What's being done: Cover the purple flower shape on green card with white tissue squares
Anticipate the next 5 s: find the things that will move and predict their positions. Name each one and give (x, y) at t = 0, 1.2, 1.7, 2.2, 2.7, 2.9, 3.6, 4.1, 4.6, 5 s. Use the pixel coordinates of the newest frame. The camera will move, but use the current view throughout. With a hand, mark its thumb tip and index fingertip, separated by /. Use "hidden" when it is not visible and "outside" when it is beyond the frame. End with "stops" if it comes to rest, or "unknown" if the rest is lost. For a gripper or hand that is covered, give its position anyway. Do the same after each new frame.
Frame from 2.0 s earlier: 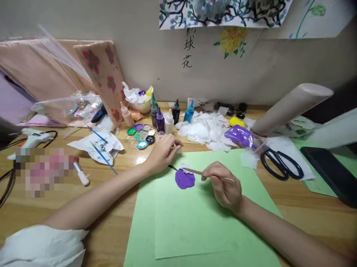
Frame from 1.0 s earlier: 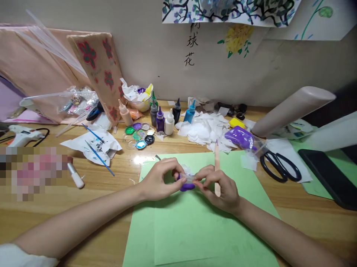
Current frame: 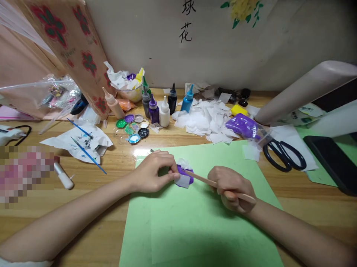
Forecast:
wooden sculpting stick: (218, 185) (208, 196) (206, 188) (209, 188) (205, 181) (206, 174) (213, 184) (220, 184) (208, 184) (212, 180)
white tissue square: (182, 180) (179, 171) (180, 169) (180, 168) (178, 168) (180, 168) (181, 167) (181, 167) hidden hidden
white tissue square: hidden hidden hidden hidden hidden hidden hidden hidden (177, 182) (177, 168)
left hand: (180, 174)/(174, 178) (176, 164)/(173, 167) (178, 164)/(174, 166) (174, 157)/(174, 163) (174, 157)/(174, 162) (173, 157)/(174, 162) (161, 147)/(166, 135) (162, 147)/(168, 134) (168, 176)/(181, 188) (165, 161)/(177, 166)
right hand: (228, 194)/(220, 199) (212, 204)/(207, 205) (205, 189)/(199, 196) (212, 191)/(205, 199) (208, 183)/(204, 193) (209, 171)/(206, 183) (220, 187)/(211, 196) (229, 188)/(220, 197) (211, 183)/(207, 193) (217, 180)/(211, 189)

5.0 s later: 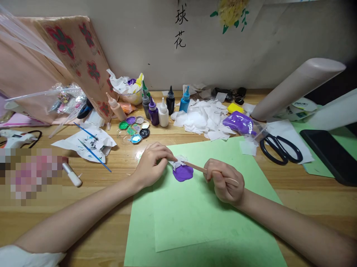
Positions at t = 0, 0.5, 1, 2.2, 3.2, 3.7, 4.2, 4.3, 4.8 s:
wooden sculpting stick: (209, 172) (217, 184) (220, 177) (240, 146) (220, 147) (209, 176) (214, 173) (214, 173) (208, 185)
white tissue square: hidden hidden hidden hidden (174, 155) (170, 167) (168, 167) (168, 168) (176, 171)
left hand: (166, 158)/(177, 163) (171, 172)/(183, 169) (174, 162)/(171, 164) (192, 130)/(192, 120) (172, 157)/(164, 164) (171, 167)/(176, 170) (169, 162)/(167, 164) (170, 162)/(168, 165) (180, 164)/(176, 163)
right hand: (213, 172)/(208, 181) (226, 190)/(217, 197) (225, 180)/(219, 189) (242, 154)/(236, 154) (227, 150)/(220, 153) (218, 179)/(213, 188) (221, 175)/(216, 185) (222, 176)/(216, 185) (214, 191)/(208, 198)

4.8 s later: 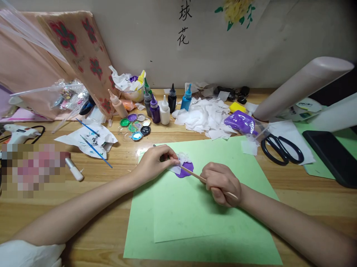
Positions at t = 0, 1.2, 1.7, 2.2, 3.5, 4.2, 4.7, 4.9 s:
wooden sculpting stick: (208, 182) (203, 166) (204, 170) (206, 171) (219, 132) (206, 116) (203, 135) (212, 138)
pile of white tissue squares: (204, 117) (204, 117) (204, 117) (204, 117) (202, 115) (189, 118) (182, 128) (182, 128)
white tissue square: (176, 168) (178, 160) (179, 161) (179, 160) hidden hidden hidden hidden
left hand: (180, 161)/(176, 160) (174, 148)/(175, 157) (177, 167)/(179, 155) (178, 161)/(177, 155) (170, 150)/(174, 152) (171, 150)/(174, 156) stops
right hand: (213, 188)/(207, 195) (205, 165)/(202, 174) (207, 169)/(203, 179) (209, 170)/(206, 180) (210, 134)/(211, 131) (200, 121)/(199, 115) (196, 140)/(195, 130) (201, 146)/(204, 135)

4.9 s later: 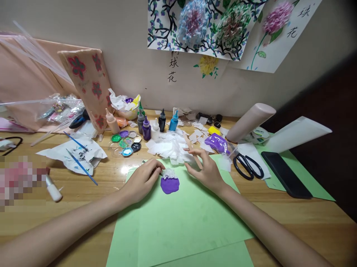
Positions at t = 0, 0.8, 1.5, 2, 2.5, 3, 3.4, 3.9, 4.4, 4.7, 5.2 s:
wooden sculpting stick: (195, 156) (199, 158) (204, 146) (194, 189) (189, 182) (189, 182) (189, 199) (186, 189) stops
white tissue square: hidden (185, 167) (173, 195) (170, 198) (168, 187) (167, 181) stops
left hand: (161, 168)/(162, 172) (165, 174)/(165, 164) (170, 191)/(165, 192) (168, 192)/(162, 193) (166, 181)/(164, 183) (162, 175)/(161, 176) (162, 173)/(161, 175) (163, 173)/(162, 175) (162, 172)/(161, 175) stops
right hand: (186, 163)/(188, 153) (191, 164)/(196, 161) (197, 155)/(200, 147) (195, 194)/(187, 196) (192, 185)/(185, 188) (190, 185)/(183, 187) (191, 202)/(184, 207) (186, 191)/(181, 194) (183, 190)/(180, 190) (186, 194)/(181, 192) (185, 191)/(180, 188)

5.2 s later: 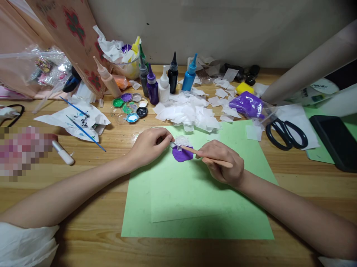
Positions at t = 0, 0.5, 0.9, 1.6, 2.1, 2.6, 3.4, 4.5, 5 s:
wooden sculpting stick: (205, 156) (205, 144) (209, 146) (207, 138) (217, 144) (229, 137) (225, 133) (237, 134) (224, 144)
white tissue square: hidden hidden hidden hidden hidden (192, 141) (198, 163) (190, 148) (190, 148)
left hand: (170, 137)/(171, 143) (173, 145)/(173, 143) (176, 143)/(171, 143) (172, 135)/(171, 138) (174, 142)/(183, 120) (174, 160)/(197, 150) (184, 173)/(201, 160) (180, 162)/(195, 147) (179, 160)/(194, 147)
right hand: (202, 160)/(197, 157) (203, 144)/(199, 143) (208, 145)/(200, 145) (207, 136)/(202, 141) (216, 142)/(211, 143) (234, 130)/(222, 137) (226, 127)/(221, 131) (246, 125)/(233, 130) (220, 142)/(216, 144)

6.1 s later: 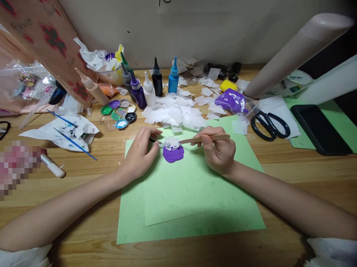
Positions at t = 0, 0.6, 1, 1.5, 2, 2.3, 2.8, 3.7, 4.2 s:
wooden sculpting stick: (204, 139) (199, 137) (198, 142) (203, 143) (207, 143) (203, 144) (196, 147) (194, 138) (199, 161)
white tissue square: hidden hidden hidden hidden hidden hidden (171, 128) (171, 149) (169, 147)
left hand: (157, 142)/(162, 135) (157, 142)/(161, 136) (156, 141)/(161, 135) (164, 144)/(170, 127) (163, 144)/(167, 118) (157, 145)/(162, 118) (154, 159)/(166, 131) (151, 146)/(167, 149) (150, 144)/(166, 148)
right hand: (202, 137)/(197, 142) (198, 137)/(191, 141) (195, 142)/(190, 143) (204, 141)/(197, 143) (208, 141)/(200, 142) (206, 142)/(198, 144) (197, 147)/(190, 149) (193, 137)/(187, 140) (197, 164)/(187, 162)

